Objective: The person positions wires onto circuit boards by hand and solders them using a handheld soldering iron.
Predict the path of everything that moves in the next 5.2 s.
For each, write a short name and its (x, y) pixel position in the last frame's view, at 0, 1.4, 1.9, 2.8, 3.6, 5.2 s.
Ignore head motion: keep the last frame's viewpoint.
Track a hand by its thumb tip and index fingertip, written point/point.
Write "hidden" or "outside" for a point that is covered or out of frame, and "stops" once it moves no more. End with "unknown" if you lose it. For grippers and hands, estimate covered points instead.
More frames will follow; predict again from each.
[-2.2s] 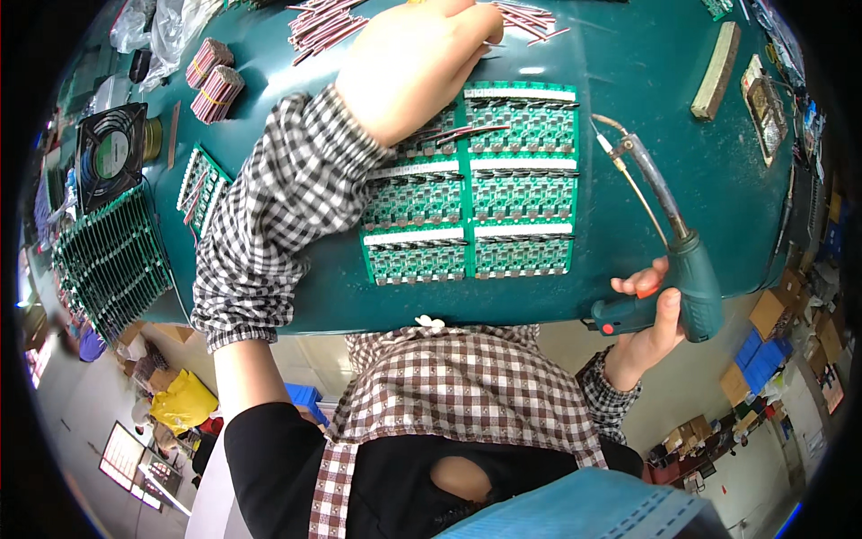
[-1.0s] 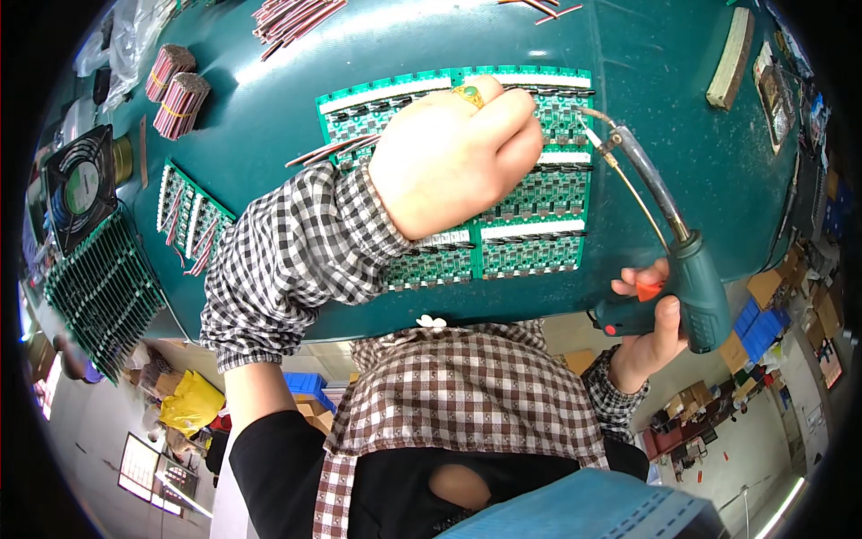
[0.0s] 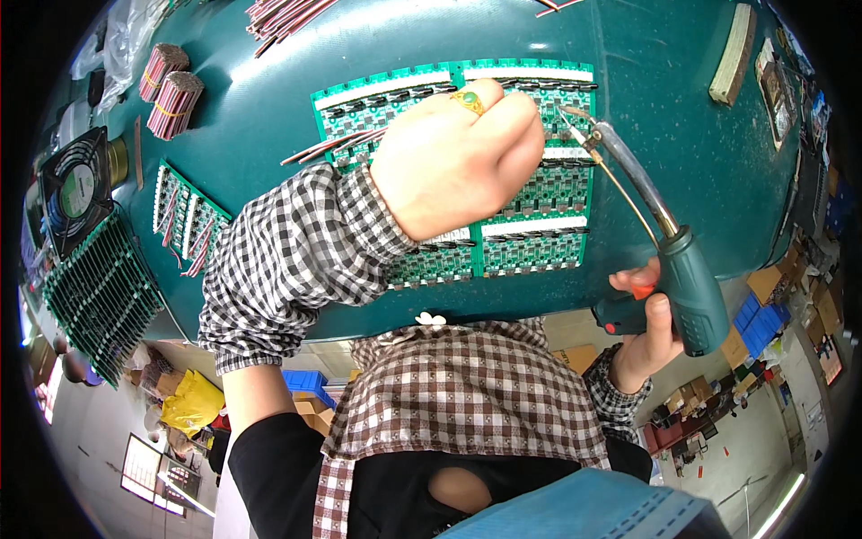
green soldering gun: (680, 253) (669, 253) (667, 251) (663, 247) (810, 213) (676, 241)
right hand: (658, 297)/(661, 252) (635, 295)/(647, 260) (628, 293)/(646, 263) (625, 289)/(640, 263) (803, 225)/(800, 219) (657, 286)/(653, 245)

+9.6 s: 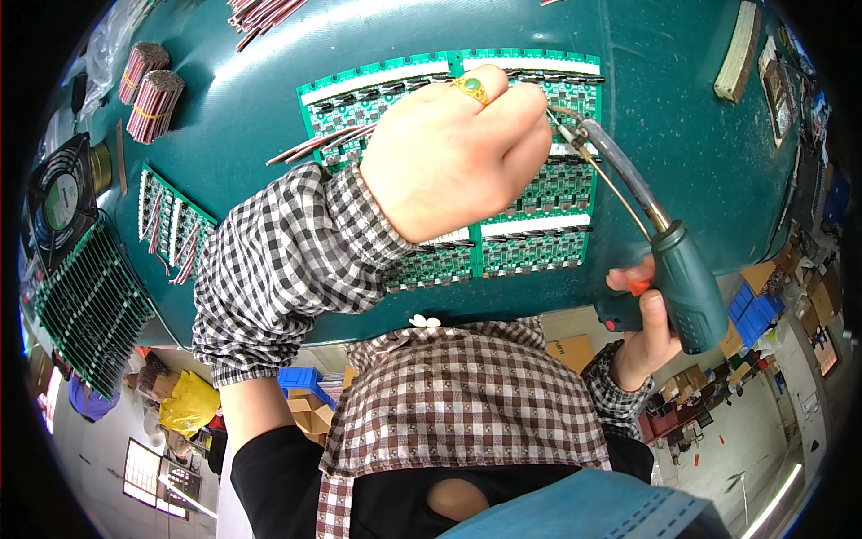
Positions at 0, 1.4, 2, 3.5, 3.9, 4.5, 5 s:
green soldering gun: (673, 249) (678, 251) (678, 252) (754, 260) (719, 243) (689, 247) (684, 244)
left hand: (495, 152)/(528, 113) (493, 155)/(528, 113) (495, 156)/(532, 111) (495, 133)/(528, 109) (498, 141)/(524, 118) (496, 146)/(531, 117) (494, 149)/(531, 115)
right hand: (647, 294)/(657, 246) (646, 295)/(658, 252) (645, 296)/(657, 253) (743, 278)/(729, 246) (719, 272)/(690, 242) (671, 288)/(665, 246) (665, 288)/(660, 244)

